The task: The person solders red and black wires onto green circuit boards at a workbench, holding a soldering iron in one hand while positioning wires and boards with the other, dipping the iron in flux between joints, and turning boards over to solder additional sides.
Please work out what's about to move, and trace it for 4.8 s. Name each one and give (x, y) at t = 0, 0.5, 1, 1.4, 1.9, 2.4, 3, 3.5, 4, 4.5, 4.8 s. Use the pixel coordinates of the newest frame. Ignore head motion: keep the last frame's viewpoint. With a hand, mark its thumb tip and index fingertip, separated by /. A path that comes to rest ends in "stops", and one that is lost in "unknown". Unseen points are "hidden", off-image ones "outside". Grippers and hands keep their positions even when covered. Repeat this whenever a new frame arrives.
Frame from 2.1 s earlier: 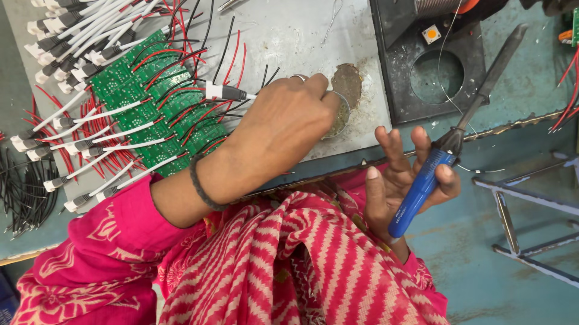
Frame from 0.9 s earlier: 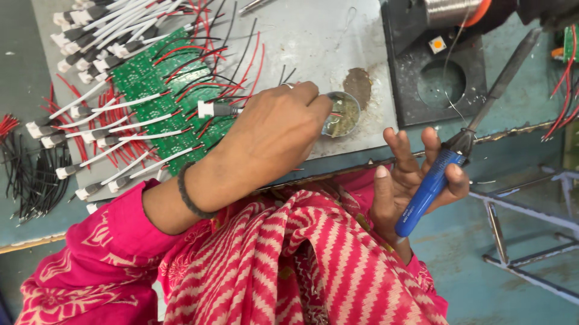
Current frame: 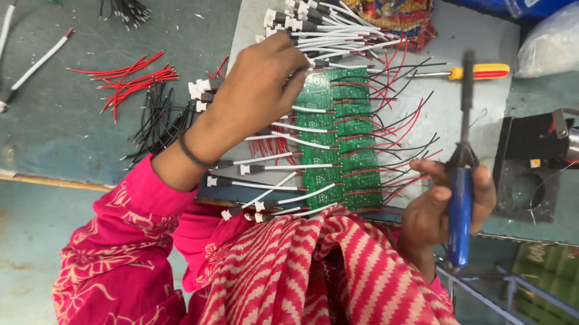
blue-handled soldering iron: (463, 161) (495, 145) (488, 169) (558, 214) (568, 221) (564, 210) outside outside (500, 169) (478, 160) (460, 155)
white cable with black and white connector: (217, 85) (238, 104) (249, 120) (237, 121) (232, 120) (235, 120) (238, 119) (248, 121) (260, 116) stops
left hand: (304, 74)/(301, 67) (320, 89)/(318, 83) (325, 117)/(321, 111) (314, 121)/(308, 118) (310, 121)/(305, 116) (313, 121)/(306, 117) (316, 121)/(312, 114) (329, 117)/(318, 118) (324, 122)/(321, 118) stops
right hand: (447, 194)/(489, 174) (525, 193)/(534, 146) (545, 193)/(531, 175) outside outside outside outside outside (568, 177)/(530, 177) (535, 165)/(508, 165) (504, 154)/(486, 159)

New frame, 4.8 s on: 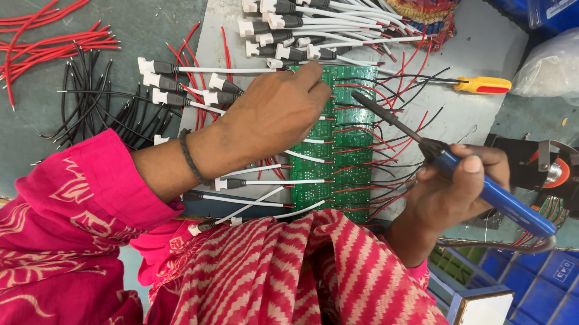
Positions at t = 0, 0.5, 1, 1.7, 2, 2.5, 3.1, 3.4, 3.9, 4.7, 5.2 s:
blue-handled soldering iron: (439, 155) (420, 145) (428, 149) (421, 148) (426, 148) (424, 150) (431, 154) (426, 151) (428, 151) (440, 156) (536, 202)
left hand: (308, 106)/(308, 98) (308, 105)/(312, 98) (309, 105)/(312, 99) (315, 103)/(316, 96) (314, 104)/(315, 97) (315, 104)/(318, 97) (314, 103)/(316, 96) (315, 103)/(317, 97) (317, 100)/(318, 97) (320, 99)/(319, 96) (321, 97)/(318, 88)
right hand: (480, 162)/(459, 160) (453, 150)/(438, 147) (466, 156)/(449, 152) (454, 155)/(444, 148) (462, 156)/(446, 150) (459, 157)/(446, 150) (465, 163)/(452, 155) (461, 159)/(451, 155) (465, 160)/(451, 153) (479, 165)/(467, 161) (578, 220)/(557, 208)

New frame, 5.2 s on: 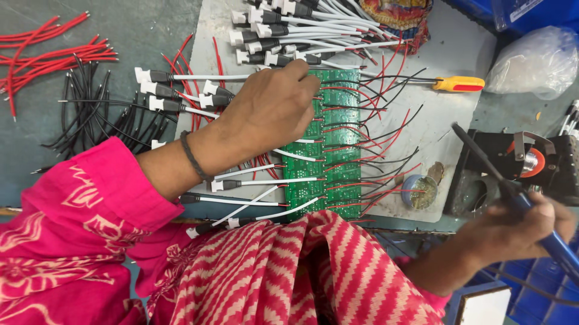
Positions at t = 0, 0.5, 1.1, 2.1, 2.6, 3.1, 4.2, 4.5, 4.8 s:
blue-handled soldering iron: (516, 197) (504, 210) (492, 214) (488, 185) (475, 185) (399, 147) (395, 140) (390, 137) (387, 133)
white cable with black and white connector: (228, 93) (217, 90) (202, 92) (196, 94) (223, 87) (232, 88) stops
left hand: (306, 104)/(303, 96) (304, 91)/(295, 82) (295, 97)/(282, 91) (288, 98)/(274, 92) (306, 90)/(297, 88) (312, 89)/(303, 83) (309, 87)/(298, 83) stops
right hand: (554, 211)/(534, 202) (532, 226)/(523, 217) (523, 223)/(511, 216) (509, 181)/(492, 180) (521, 200)/(501, 188) (427, 151)/(418, 144) (419, 141)/(413, 138) (411, 135)/(402, 137) (406, 129)/(397, 132)

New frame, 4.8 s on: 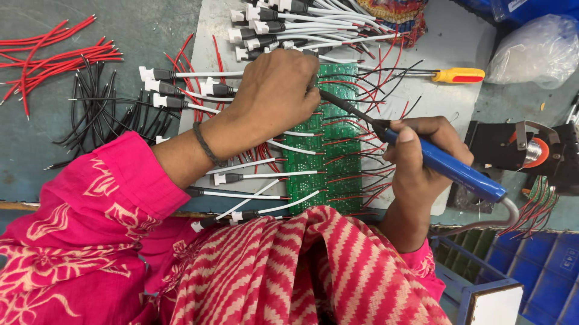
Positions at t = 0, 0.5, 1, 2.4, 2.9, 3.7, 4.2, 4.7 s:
blue-handled soldering iron: (389, 133) (403, 132) (393, 132) (397, 132) (411, 131) (424, 126) (404, 123) (407, 125)
right hand: (408, 128)/(400, 131) (426, 127)/(416, 130) (414, 126)/(403, 131) (424, 123)/(410, 128) (441, 122)/(426, 132) (458, 117)/(444, 122) (433, 113)/(420, 119) (436, 118)/(424, 118)

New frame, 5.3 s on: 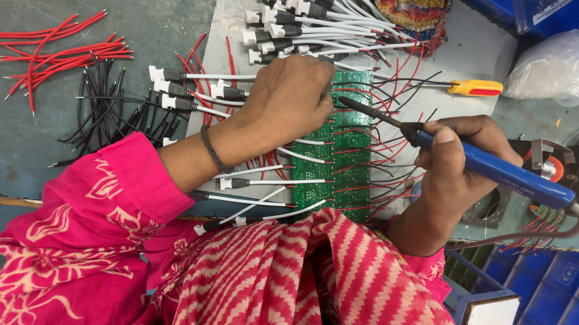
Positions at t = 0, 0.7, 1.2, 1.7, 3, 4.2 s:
blue-handled soldering iron: (420, 136) (427, 138) (413, 139) (464, 127) (448, 118) (415, 132)
white cable with black and white connector: (242, 94) (244, 93) (245, 93) (246, 90) (256, 75) (241, 87)
left hand: (322, 94)/(313, 88) (322, 94)/(315, 89) (324, 96)/(316, 91) (326, 95)/(317, 89) (330, 81)/(322, 73) (322, 83)/(311, 79)
right hand: (449, 128)/(438, 128) (457, 131)/(446, 130) (439, 132)/(428, 132) (521, 123)/(491, 128) (491, 119)/(479, 119) (446, 134)/(438, 133)

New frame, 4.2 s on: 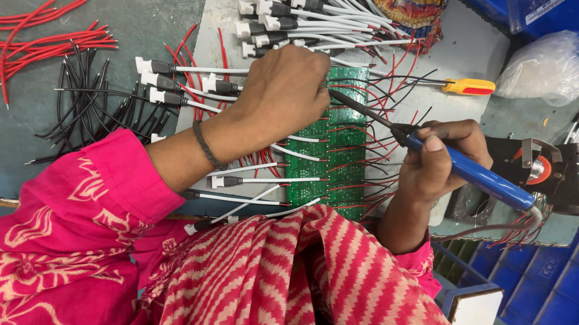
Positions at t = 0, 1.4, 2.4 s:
blue-handled soldering iron: (409, 137) (402, 143) (425, 138)
right hand: (440, 140)/(432, 137) (431, 146)/(428, 141) (465, 146)/(459, 143)

